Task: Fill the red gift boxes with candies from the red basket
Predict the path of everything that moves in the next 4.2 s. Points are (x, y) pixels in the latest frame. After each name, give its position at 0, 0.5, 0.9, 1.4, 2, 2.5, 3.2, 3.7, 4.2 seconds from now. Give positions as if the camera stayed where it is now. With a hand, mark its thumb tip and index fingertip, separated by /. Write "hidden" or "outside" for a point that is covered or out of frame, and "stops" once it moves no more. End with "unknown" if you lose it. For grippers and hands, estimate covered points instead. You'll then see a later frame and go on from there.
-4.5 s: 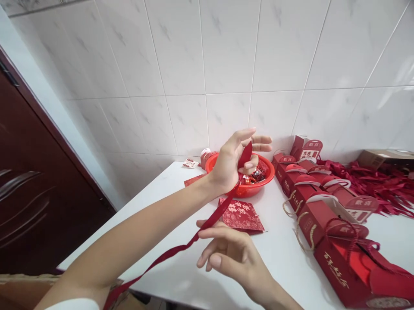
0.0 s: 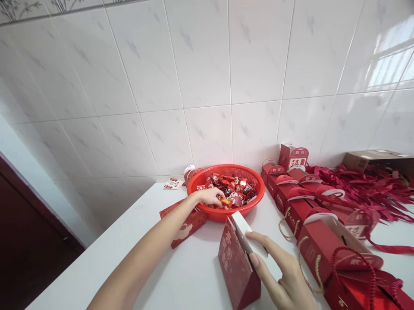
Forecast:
handful of wrapped candies: (224, 201) (217, 187) (217, 187) (215, 187) hidden hidden hidden hidden hidden
left hand: (222, 208)/(225, 203) (226, 195)/(224, 186) (225, 193)/(224, 185) (219, 197)/(223, 194) (216, 210)/(218, 203) (215, 210)/(219, 202) (233, 185)/(220, 193) (230, 198)/(232, 195) unknown

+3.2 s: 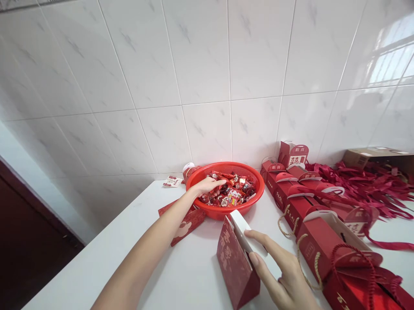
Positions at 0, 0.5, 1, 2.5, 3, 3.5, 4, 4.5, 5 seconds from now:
left hand: (232, 183)/(219, 191) (229, 196)/(231, 192) unknown

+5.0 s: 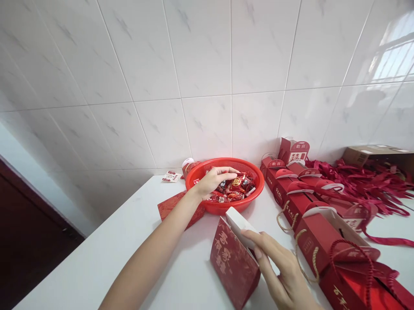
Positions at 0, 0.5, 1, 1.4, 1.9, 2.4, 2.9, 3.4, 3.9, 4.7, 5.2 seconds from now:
red floral tapered gift box with gold characters: (235, 261) (234, 271) (236, 273) (234, 274) (235, 274) (234, 273) (234, 272) (234, 271) (243, 257) (251, 249) (251, 251)
handful of wrapped candies: (234, 182) (244, 232) (234, 235) (227, 223) (240, 213) (240, 228) (241, 228) (246, 265) hidden hidden hidden
left hand: (240, 176)/(239, 176) (253, 225)/(260, 230) (243, 228)/(246, 232) (248, 222)/(244, 232) (256, 196)/(257, 199) (262, 212)/(261, 215) (262, 213)/(262, 217) (261, 214)/(263, 218) (234, 233)/(249, 193) (245, 222)/(239, 218) (246, 222)/(246, 212)
right hand: (256, 248)/(242, 233) (257, 244)/(248, 253) (254, 249)/(243, 230) (254, 251)/(242, 232) (251, 252)/(244, 226) (252, 253)/(245, 223) (252, 252)/(244, 223) (251, 252)/(243, 223) (261, 239)/(255, 226) (266, 226)/(259, 223) (265, 231)/(261, 233)

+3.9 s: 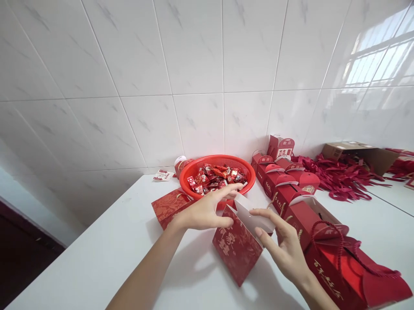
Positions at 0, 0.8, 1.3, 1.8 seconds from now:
red floral tapered gift box with gold characters: (239, 242) (246, 235) (246, 237) hidden
left hand: (231, 222)/(244, 186) (240, 212)/(235, 209) (241, 211)/(240, 203) (231, 197)/(230, 197)
right hand: (255, 225)/(249, 214) (259, 214)/(253, 212) (258, 218)/(255, 220) unknown

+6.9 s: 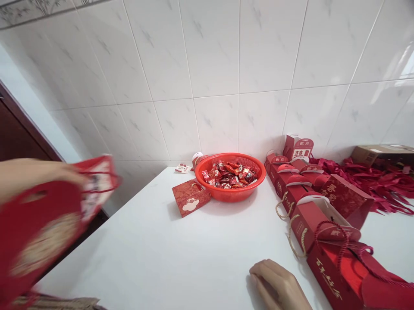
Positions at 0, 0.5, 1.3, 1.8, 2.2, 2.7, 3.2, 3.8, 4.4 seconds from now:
red gift box with rounded flaps and white interior: hidden hidden (214, 240) (232, 244) (231, 237) (231, 238) (234, 219) stops

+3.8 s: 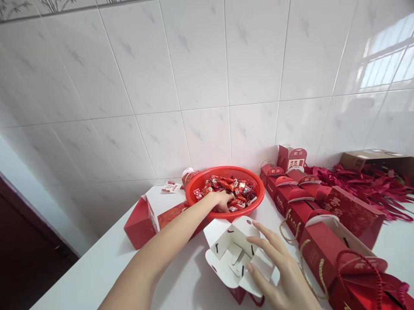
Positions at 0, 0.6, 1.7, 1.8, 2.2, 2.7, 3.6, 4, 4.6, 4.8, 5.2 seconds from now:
red gift box with rounded flaps and white interior: (235, 257) (236, 259) (235, 258) (233, 255) (233, 255) (234, 255) (234, 257) (234, 255) (234, 260) (234, 260) (237, 271)
handful of wrapped candies: hidden hidden (215, 185) (213, 186) (213, 189) (218, 205) (215, 193) (227, 207) (231, 264) stops
left hand: (229, 221)/(234, 203) (228, 200)/(227, 196) (226, 182)/(218, 186) (225, 182)/(218, 186) (220, 177)/(220, 185) (219, 217)/(215, 209) (222, 197)/(213, 198) (239, 205)/(232, 209) (227, 223)/(221, 230) (212, 232)/(203, 234) (222, 282)/(222, 256)

